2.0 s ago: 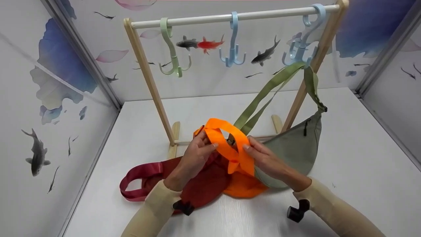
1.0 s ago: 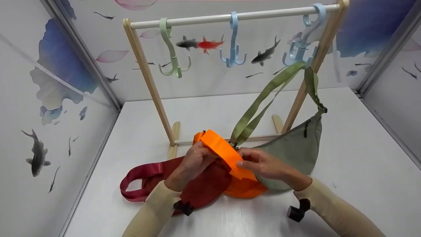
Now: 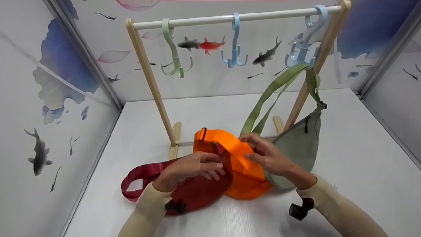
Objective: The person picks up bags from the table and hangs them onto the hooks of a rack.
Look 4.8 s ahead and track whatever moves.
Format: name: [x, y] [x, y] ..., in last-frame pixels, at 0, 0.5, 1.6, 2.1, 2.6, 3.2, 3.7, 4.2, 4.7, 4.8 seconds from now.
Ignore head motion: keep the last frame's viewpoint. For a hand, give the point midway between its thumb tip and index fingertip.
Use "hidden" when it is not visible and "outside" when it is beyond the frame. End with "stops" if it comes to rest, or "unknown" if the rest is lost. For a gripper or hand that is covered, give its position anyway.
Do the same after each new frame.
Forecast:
orange shoulder bag: [245, 176] [245, 176] [249, 189] [250, 194] [249, 196] [244, 203] [244, 207] [248, 212] [244, 211] [245, 210]
left hand: [226, 165] [220, 145] [234, 164] [220, 166] [213, 157] [210, 145] [211, 140] [212, 139] [217, 135] [218, 132]
right hand: [243, 150] [244, 148] [248, 156] [246, 162] [240, 165] [236, 157] [242, 152] [245, 152] [251, 144] [252, 142]

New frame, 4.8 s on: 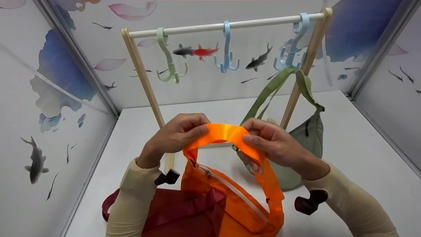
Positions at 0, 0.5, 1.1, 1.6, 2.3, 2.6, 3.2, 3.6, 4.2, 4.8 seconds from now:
orange shoulder bag: [239, 208] [237, 203] [234, 191] [229, 185] [223, 174] [221, 166] [219, 161] [219, 157] [217, 152] [218, 152]
left hand: [212, 134] [219, 127] [223, 113] [221, 102] [217, 91] [212, 84] [204, 79] [198, 73] [197, 67] [198, 70]
right hand: [245, 142] [250, 128] [252, 111] [248, 98] [246, 85] [244, 78] [246, 67] [242, 66] [237, 61] [237, 63]

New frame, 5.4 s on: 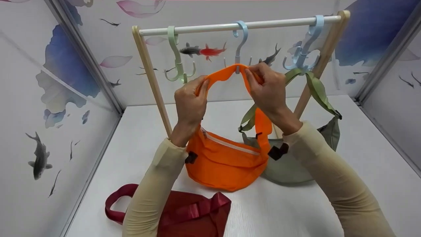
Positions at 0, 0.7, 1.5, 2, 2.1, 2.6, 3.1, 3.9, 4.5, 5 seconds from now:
left hand: [213, 81] [218, 88] [219, 87] [218, 86] [218, 86] [216, 87] [210, 91] [203, 112] [200, 134] [195, 151]
right hand: [249, 72] [247, 75] [244, 81] [243, 83] [243, 84] [244, 86] [246, 91] [240, 112] [233, 126] [226, 138]

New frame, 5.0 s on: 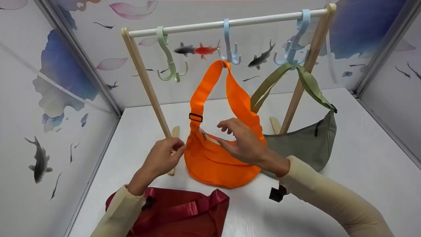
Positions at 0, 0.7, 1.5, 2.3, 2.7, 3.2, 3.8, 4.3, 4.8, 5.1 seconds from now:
dark red shoulder bag: [183, 215] [183, 215] [183, 215] [181, 220] [181, 221] [181, 221] [181, 220] [179, 218] [176, 219] [175, 218]
left hand: [191, 149] [190, 173] [186, 199] [183, 210] [183, 211] [182, 211] [187, 209] [187, 206] [184, 202] [181, 197]
right hand: [220, 135] [211, 152] [200, 174] [193, 202] [192, 206] [191, 208] [192, 208] [195, 201] [205, 189] [211, 184]

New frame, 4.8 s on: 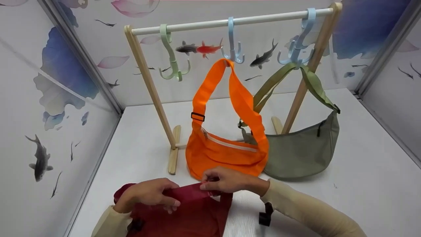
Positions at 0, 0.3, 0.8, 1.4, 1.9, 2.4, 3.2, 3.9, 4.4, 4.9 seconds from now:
dark red shoulder bag: [179, 219] [177, 218] [177, 217] [177, 217] [178, 216] [178, 217] [178, 217] [184, 212] [193, 206] [201, 194]
left hand: [185, 202] [182, 196] [187, 187] [195, 183] [185, 178] [179, 172] [172, 166] [166, 152] [164, 142] [166, 129]
right hand: [207, 189] [212, 184] [214, 181] [206, 178] [213, 173] [221, 166] [223, 161] [223, 145] [223, 135] [224, 121]

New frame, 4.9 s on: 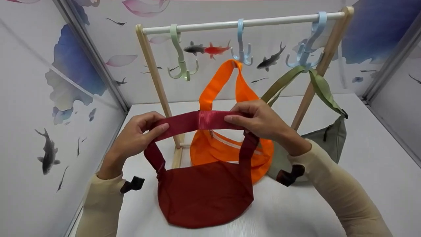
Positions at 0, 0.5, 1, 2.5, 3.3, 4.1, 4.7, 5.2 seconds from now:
dark red shoulder bag: [205, 194] [206, 181] [206, 169] [202, 160] [201, 160] [201, 160] [200, 166] [199, 169]
left hand: [172, 128] [171, 114] [167, 104] [163, 82] [165, 80] [168, 84] [168, 90] [174, 94]
right hand: [231, 122] [228, 106] [225, 93] [221, 69] [216, 63] [214, 70] [214, 81] [213, 89]

